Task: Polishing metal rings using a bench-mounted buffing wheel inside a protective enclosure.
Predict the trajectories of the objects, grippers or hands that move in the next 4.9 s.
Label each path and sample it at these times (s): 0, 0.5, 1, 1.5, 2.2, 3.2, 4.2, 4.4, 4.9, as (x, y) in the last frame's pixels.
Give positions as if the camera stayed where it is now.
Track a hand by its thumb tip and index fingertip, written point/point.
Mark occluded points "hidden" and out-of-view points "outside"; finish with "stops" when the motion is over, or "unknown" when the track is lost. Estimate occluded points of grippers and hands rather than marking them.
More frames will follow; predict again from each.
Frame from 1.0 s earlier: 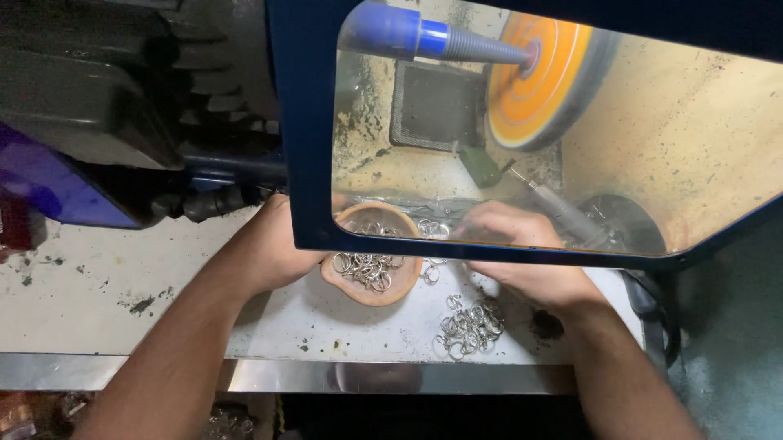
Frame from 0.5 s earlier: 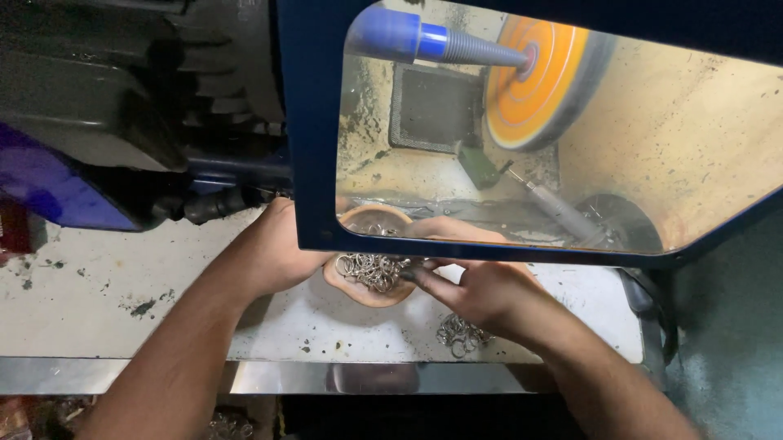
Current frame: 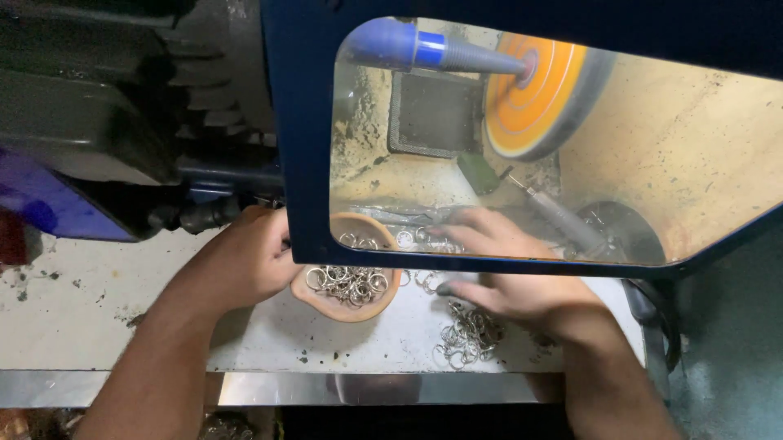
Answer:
handful of silver metal rings: (431, 248) (421, 240) (402, 247) hidden hidden hidden hidden hidden hidden
left hand: (327, 251)/(318, 254) (335, 245)/(338, 235) (355, 246)/(360, 234) (340, 259)/(352, 246) (352, 254)/(370, 243) (337, 259)/(347, 247) (353, 256)/(363, 246) (350, 259)/(362, 242) (355, 257)/(365, 233)
right hand: (447, 276)/(435, 230) (439, 273)/(435, 268) (412, 266)/(416, 260) (439, 263)/(422, 234) (425, 268)/(421, 263) (416, 296)/(417, 277) (422, 263)/(421, 262) (428, 251)/(427, 252) (443, 248)/(432, 241)

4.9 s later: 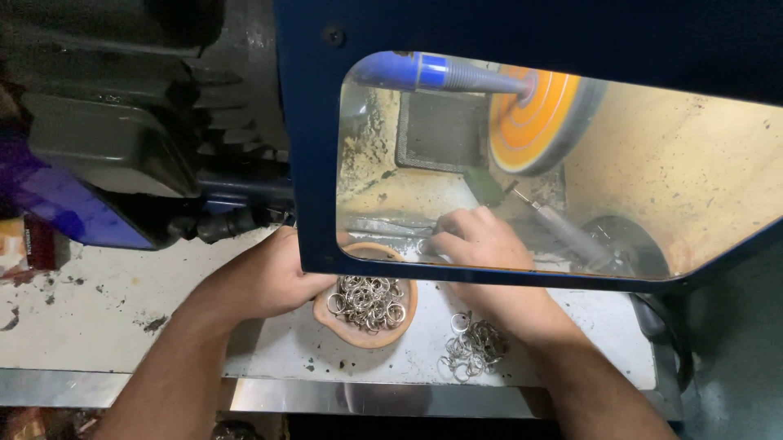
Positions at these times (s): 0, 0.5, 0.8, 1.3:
small clay bowl of metal rings: (366, 297) (366, 297) (328, 332) (57, 377)
left hand: (363, 266)/(374, 243) (327, 271)/(338, 261) (291, 297)/(309, 274) (21, 372)/(44, 345)
right hand: (449, 259)/(438, 252) (436, 260)/(435, 257) (451, 257)/(445, 248) (449, 266)/(448, 269)

